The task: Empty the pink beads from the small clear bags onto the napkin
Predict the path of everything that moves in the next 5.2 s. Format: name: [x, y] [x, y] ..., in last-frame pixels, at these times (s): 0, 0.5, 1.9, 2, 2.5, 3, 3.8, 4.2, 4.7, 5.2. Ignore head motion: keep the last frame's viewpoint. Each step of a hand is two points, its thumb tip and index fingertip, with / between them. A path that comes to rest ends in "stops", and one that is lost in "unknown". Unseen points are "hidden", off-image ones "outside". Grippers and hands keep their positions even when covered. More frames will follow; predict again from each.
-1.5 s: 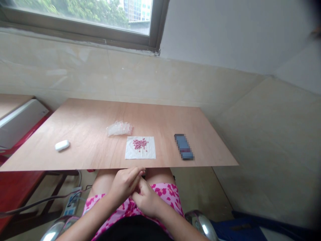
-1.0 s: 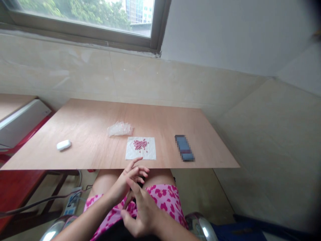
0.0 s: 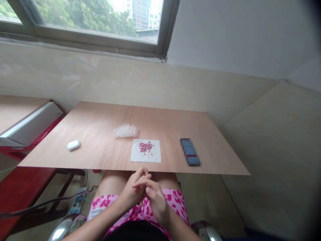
small clear zip bag: hidden hidden [139, 164] [140, 163] [141, 158] stops
left hand: [150, 178]/[147, 179] [133, 143]/[132, 139] [142, 169]/[144, 158] [143, 170]/[145, 158] [143, 164]/[141, 156] [141, 161]/[138, 156] [143, 162]/[140, 154] stops
right hand: [144, 189]/[133, 189] [155, 171]/[145, 172] [142, 163]/[139, 168] [142, 163]/[139, 168] [150, 156]/[148, 157] [152, 155]/[151, 155] [148, 155]/[144, 153] [147, 156]/[145, 157] [151, 148]/[150, 150] [151, 154]/[148, 151]

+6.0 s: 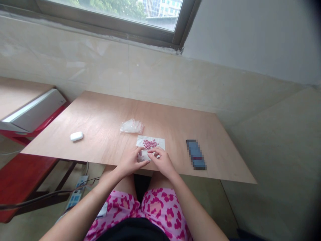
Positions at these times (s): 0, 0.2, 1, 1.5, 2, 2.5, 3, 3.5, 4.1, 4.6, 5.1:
small clear zip bag: [144, 156] [144, 155] [144, 155] [146, 153] [146, 150] [142, 154] [141, 153] [143, 154] [143, 154] [142, 152] [137, 152]
left hand: [149, 161]/[146, 150] [148, 160]/[145, 149] [148, 161]/[146, 150] [148, 163]/[146, 143] [145, 160]/[145, 143] [148, 160]/[148, 144] [147, 157]/[144, 146] [147, 159]/[146, 148] [148, 160]/[148, 147] [147, 156]/[145, 144] [135, 143]/[142, 140]
right hand: [152, 151]/[150, 151] [157, 151]/[155, 148] [157, 147]/[155, 148] [153, 151]/[152, 153] [157, 148]/[156, 149] [147, 156]/[145, 156] [156, 153]/[154, 147] [156, 153]/[154, 149] [161, 146]/[160, 147] [160, 151]/[157, 146] [159, 152]/[156, 148]

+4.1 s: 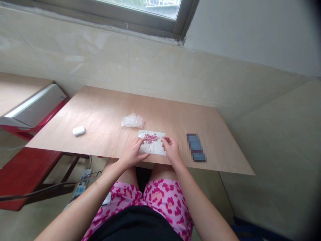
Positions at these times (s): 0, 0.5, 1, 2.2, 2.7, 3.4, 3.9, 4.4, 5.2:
small clear zip bag: [144, 147] [143, 146] [138, 145] [144, 158] [143, 156] [141, 151] [146, 151] [148, 149] [150, 153]
left hand: [149, 153]/[149, 140] [149, 149]/[146, 138] [137, 136]/[144, 134] [149, 148]/[153, 158] [147, 145]/[154, 148] [146, 144]/[150, 142] [153, 155]/[154, 149] [152, 149]/[152, 147] [150, 151]/[149, 152]
right hand: [162, 139]/[161, 140] [161, 144]/[158, 139] [160, 145]/[157, 141] [151, 148]/[149, 149] [159, 145]/[156, 142] [160, 145]/[157, 146] [153, 144]/[152, 146] [154, 148]/[151, 147] [153, 151]/[152, 153]

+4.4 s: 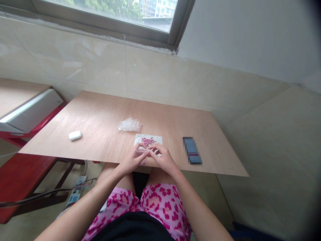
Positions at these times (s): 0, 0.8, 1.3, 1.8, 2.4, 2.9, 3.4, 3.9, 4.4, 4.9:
small clear zip bag: [144, 153] [146, 157] [146, 158] [147, 155] [147, 156] [147, 156] [147, 156] [147, 152] [144, 164] [170, 122]
left hand: [149, 153]/[149, 150] [146, 154]/[145, 155] [146, 155]/[145, 157] [145, 153]/[145, 154] [145, 153]/[145, 154] [145, 153]/[145, 154] [145, 151]/[145, 153] [144, 147]/[143, 150] [147, 154]/[145, 157] [135, 141]/[136, 142]
right hand: [150, 152]/[148, 151] [149, 154]/[149, 157] [149, 156]/[147, 156] [150, 153]/[149, 155] [150, 154]/[150, 156] [150, 154]/[150, 156] [150, 152]/[150, 154] [152, 149]/[151, 152] [148, 157]/[149, 156] [177, 121]/[177, 121]

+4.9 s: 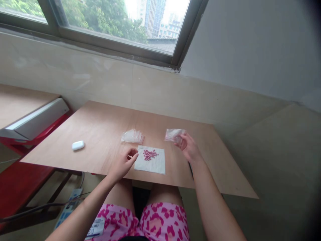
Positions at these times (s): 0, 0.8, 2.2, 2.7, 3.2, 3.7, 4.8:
small clear zip bag: hidden [131, 134] [141, 164] [141, 164] [140, 162] [140, 162] [138, 159]
left hand: [139, 154]/[139, 155] [134, 137]/[133, 130] [143, 168]/[143, 156] [143, 169]/[143, 157] [142, 167]/[143, 155] [141, 166]/[142, 156] [141, 160]/[141, 152]
right hand: [180, 135]/[181, 135] [171, 157]/[170, 153] [155, 160]/[152, 159] [152, 160]/[150, 160] [149, 159]/[147, 158] [151, 162]/[148, 160] [150, 162]/[148, 161]

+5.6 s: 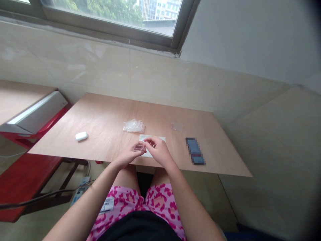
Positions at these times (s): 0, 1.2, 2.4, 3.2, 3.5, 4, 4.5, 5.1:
left hand: [146, 151]/[147, 146] [142, 146]/[141, 142] [143, 146]/[141, 141] [147, 151]/[148, 144] [145, 150]/[144, 146] [142, 144]/[141, 141] [145, 149]/[145, 144] [145, 149]/[144, 145]
right hand: [146, 143]/[143, 143] [150, 147]/[148, 146] [150, 147]/[148, 146] [143, 145]/[140, 145] [152, 142]/[150, 141] [152, 147]/[150, 146] [148, 139]/[148, 141] [154, 143]/[152, 144]

